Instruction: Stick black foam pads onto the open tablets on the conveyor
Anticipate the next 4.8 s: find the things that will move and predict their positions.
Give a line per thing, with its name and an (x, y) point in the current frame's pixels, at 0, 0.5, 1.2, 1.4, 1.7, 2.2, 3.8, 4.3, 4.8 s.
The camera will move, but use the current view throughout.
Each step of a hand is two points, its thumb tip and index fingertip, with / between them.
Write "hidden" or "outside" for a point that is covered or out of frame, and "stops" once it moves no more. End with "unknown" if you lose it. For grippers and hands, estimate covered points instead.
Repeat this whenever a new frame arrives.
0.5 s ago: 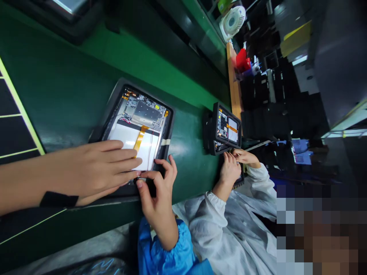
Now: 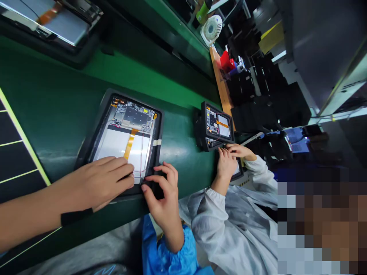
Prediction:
right hand: (146, 183)/(144, 181) (150, 180)/(148, 182) (145, 185)/(138, 178) (141, 181)/(137, 179) (139, 178)/(136, 178) (137, 180)/(137, 173) (98, 231)/(94, 232) (96, 238)/(90, 239) (181, 193)/(169, 181)

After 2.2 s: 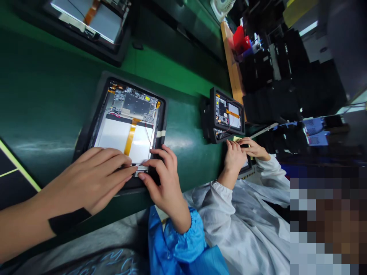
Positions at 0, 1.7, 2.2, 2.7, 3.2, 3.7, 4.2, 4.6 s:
small black foam pad: hidden hidden hidden (173, 168) (143, 168) stops
left hand: (128, 176)/(132, 171) (141, 168)/(144, 174) unknown
right hand: (140, 173)/(140, 167) (95, 231)/(92, 232) (93, 239)/(88, 239) (187, 192)/(174, 177) (159, 188)/(144, 166) (163, 188)/(145, 164) (163, 186)/(142, 164) (164, 194)/(145, 170)

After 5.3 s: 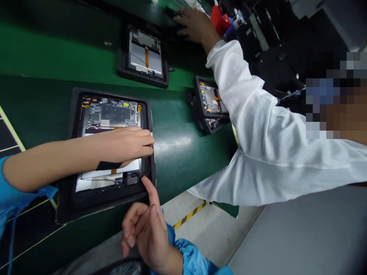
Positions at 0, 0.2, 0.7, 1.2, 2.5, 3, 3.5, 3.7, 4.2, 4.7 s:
small black foam pad: hidden hidden hidden hidden hidden hidden (138, 194) (153, 180) (190, 153) (167, 152)
left hand: (141, 149)/(140, 156) (136, 141)/(139, 149) (129, 152)/(144, 158) (116, 170)/(131, 176) unknown
right hand: (155, 201)/(139, 176) (155, 200)/(140, 175) (137, 204)/(142, 173) (137, 204)/(146, 172) (6, 250)/(17, 238) (39, 249)/(23, 266) (142, 199)/(140, 210) (148, 183)/(150, 193) (206, 152)/(200, 140) (163, 172)/(168, 157)

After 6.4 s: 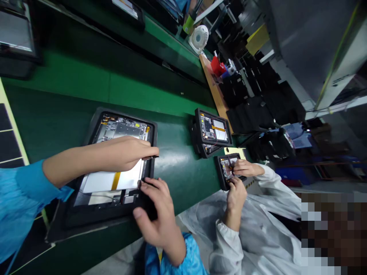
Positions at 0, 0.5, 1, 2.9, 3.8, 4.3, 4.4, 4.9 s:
open tablet on flat black mat: (15, 32) (15, 32) (15, 32) (15, 32) (117, 118) (100, 155) stops
small wired speaker module: hidden hidden hidden (17, 3) (17, 3) (79, 148) (92, 150) (155, 156)
right hand: (134, 211)/(137, 190) (143, 163)/(147, 165) (147, 165)/(141, 165) unknown

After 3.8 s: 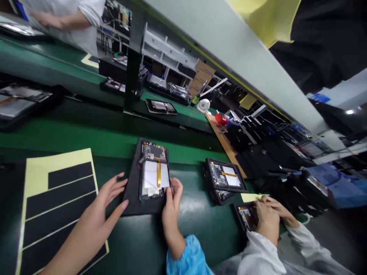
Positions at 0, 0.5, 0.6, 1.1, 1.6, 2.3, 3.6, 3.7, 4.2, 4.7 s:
open tablet on flat black mat: (153, 173) (141, 200) stops
small wired speaker module: (142, 161) (124, 195) (133, 196) (175, 203) (168, 223) (151, 231) (156, 230) stops
left hand: (124, 197)/(119, 176) (101, 233)/(107, 223) (104, 236)/(111, 226) (133, 243)/(145, 229) (133, 238)/(152, 232) (130, 240)/(147, 227) (155, 236)/(158, 225) (155, 237)/(159, 225) (153, 232)/(160, 224) (150, 230)/(159, 211)
right hand: (169, 187)/(171, 180) (128, 200)/(128, 192) (121, 199)/(123, 194) (177, 203)/(177, 203) (170, 219)/(169, 218) (156, 227)/(151, 230) (159, 208)/(161, 207) (159, 205)/(161, 201) (159, 224)/(154, 224) (178, 220)/(175, 225)

